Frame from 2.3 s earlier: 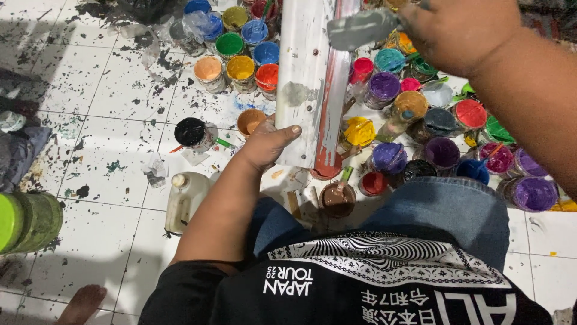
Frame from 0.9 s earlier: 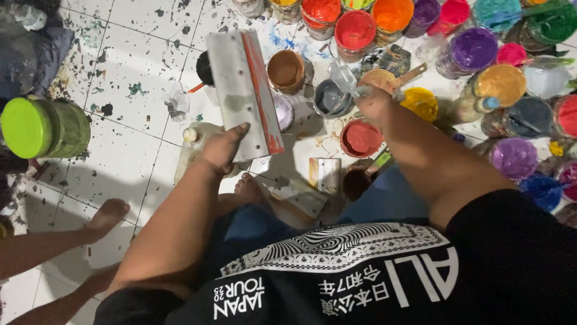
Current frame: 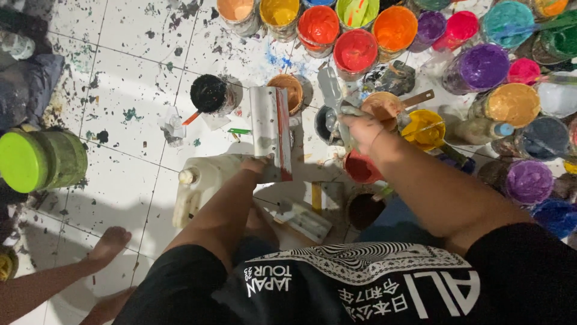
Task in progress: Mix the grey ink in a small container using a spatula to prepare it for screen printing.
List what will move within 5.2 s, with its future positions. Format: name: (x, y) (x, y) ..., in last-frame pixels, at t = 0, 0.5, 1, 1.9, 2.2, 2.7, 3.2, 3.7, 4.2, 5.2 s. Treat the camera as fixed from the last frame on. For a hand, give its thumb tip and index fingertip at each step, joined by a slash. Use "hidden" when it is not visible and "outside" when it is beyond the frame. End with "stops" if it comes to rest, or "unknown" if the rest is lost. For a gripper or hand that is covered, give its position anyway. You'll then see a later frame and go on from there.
ink-covered spatula: (336, 97) (332, 94) (420, 123) (488, 224) (530, 229) (422, 197) (512, 211) (425, 184) (576, 196) (448, 209)
small container of grey ink: (332, 125) (327, 130) (358, 148) (346, 170) (333, 163) (348, 141) (330, 127) (346, 141) (337, 132) (331, 124)
left hand: (269, 169)/(260, 159) (284, 144)/(263, 130) (300, 137)/(351, 129) (331, 170)/(385, 164) (314, 164)/(367, 156) (308, 151)/(359, 142) (299, 149)/(349, 138) (299, 154)/(346, 142) (296, 151)/(341, 140) (278, 152)/(326, 131)
right hand: (339, 114)/(351, 116) (344, 117)/(347, 117) (423, 146)/(390, 151) (501, 246)/(487, 228) (554, 258)/(546, 237) (432, 218)/(444, 223) (518, 241)/(514, 223) (453, 208)/(444, 196) (563, 233)/(562, 210) (469, 227)/(473, 225)

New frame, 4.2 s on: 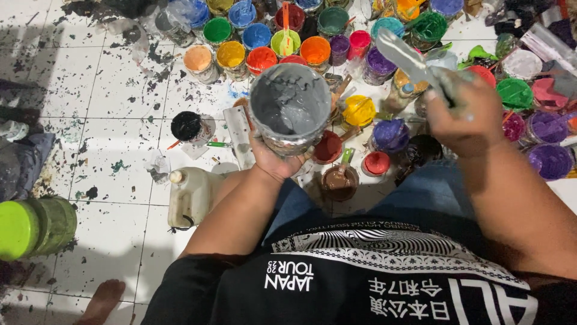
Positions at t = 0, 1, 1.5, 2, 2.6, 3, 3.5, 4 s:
ink-covered spatula: (424, 73) (366, 114) (394, 72) (337, 84) (326, 117) (381, 119) (338, 99) (388, 114)
small container of grey ink: (289, 108) (283, 104) (294, 106) (299, 106) (280, 103) (277, 101) (295, 108) (287, 103)
left hand: (261, 123)/(293, 111) (248, 126)/(281, 108) (258, 125)/(288, 110) (260, 126)/(290, 114) (249, 124)/(283, 112) (250, 123)/(285, 109) (258, 125)/(294, 113) (256, 122)/(293, 111)
right hand: (427, 95)/(426, 89) (382, 120)/(384, 118) (402, 102)/(385, 106) (358, 99)/(351, 87) (347, 136)/(363, 123) (396, 132)/(409, 121) (372, 121)/(375, 106) (413, 123)/(435, 113)

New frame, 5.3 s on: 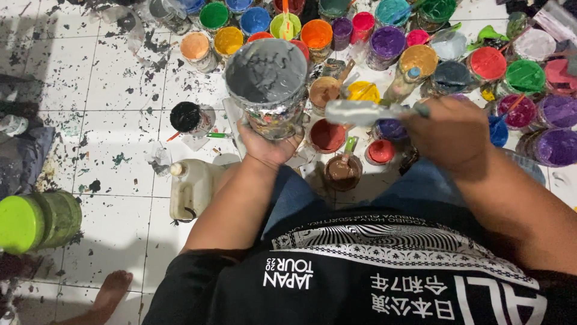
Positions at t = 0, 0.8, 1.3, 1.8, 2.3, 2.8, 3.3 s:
ink-covered spatula: (383, 113) (378, 87) (359, 111) stops
small container of grey ink: (268, 85) (306, 103) (305, 120) (312, 128) (291, 128) (284, 116) (289, 120)
left hand: (244, 110)/(285, 93) (257, 118)/(289, 114) (272, 130)/(295, 131) (307, 106)/(331, 114) (264, 107)/(288, 110) (228, 144)/(238, 155) (227, 168)/(239, 162)
right hand: (397, 111)/(425, 119) (418, 106)/(419, 86) (426, 55)/(407, 60) (384, 116)/(376, 106) (343, 94)/(333, 95) (279, 106)/(281, 107) (293, 108)/(301, 112)

